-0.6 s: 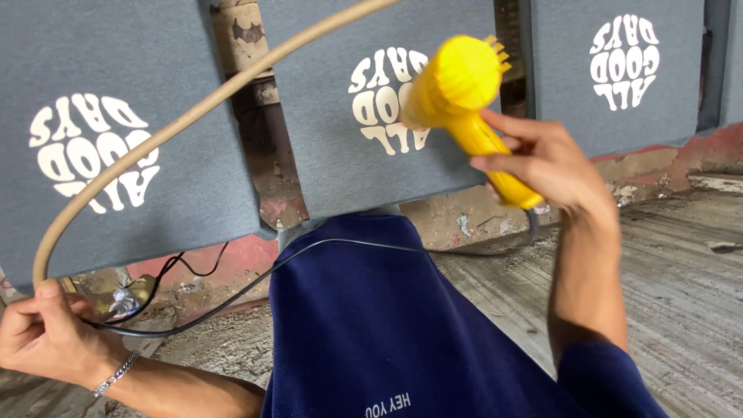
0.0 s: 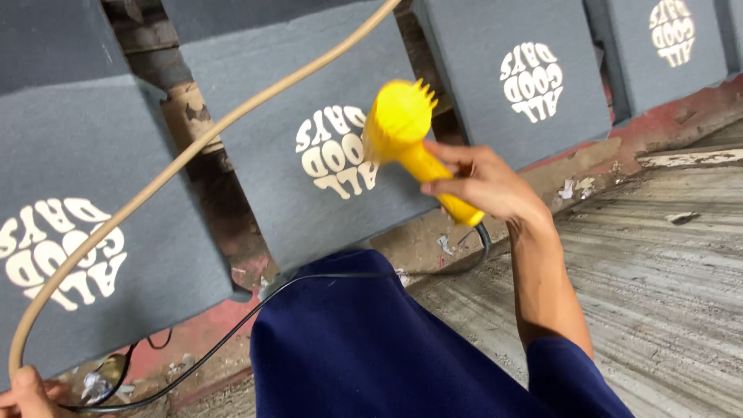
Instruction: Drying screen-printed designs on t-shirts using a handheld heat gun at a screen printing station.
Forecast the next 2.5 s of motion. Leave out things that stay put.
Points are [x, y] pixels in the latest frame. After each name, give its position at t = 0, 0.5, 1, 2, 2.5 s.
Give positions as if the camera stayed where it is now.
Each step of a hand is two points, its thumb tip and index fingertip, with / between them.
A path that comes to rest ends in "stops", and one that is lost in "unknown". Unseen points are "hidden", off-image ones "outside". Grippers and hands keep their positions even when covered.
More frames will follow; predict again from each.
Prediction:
yellow heat gun: [404, 135] [405, 106] [425, 131] [345, 138] [336, 114]
beige power cable: [180, 161] [170, 146] [171, 157] [198, 187] [210, 183]
left hand: [23, 372]/[32, 396] [25, 343]/[45, 362] [30, 361]/[51, 380] [41, 409]/outside [34, 401]/outside
right hand: [419, 186]/[415, 139] [418, 165]/[417, 121] [439, 179]/[437, 133] [370, 179]/[358, 131] [357, 167]/[343, 116]

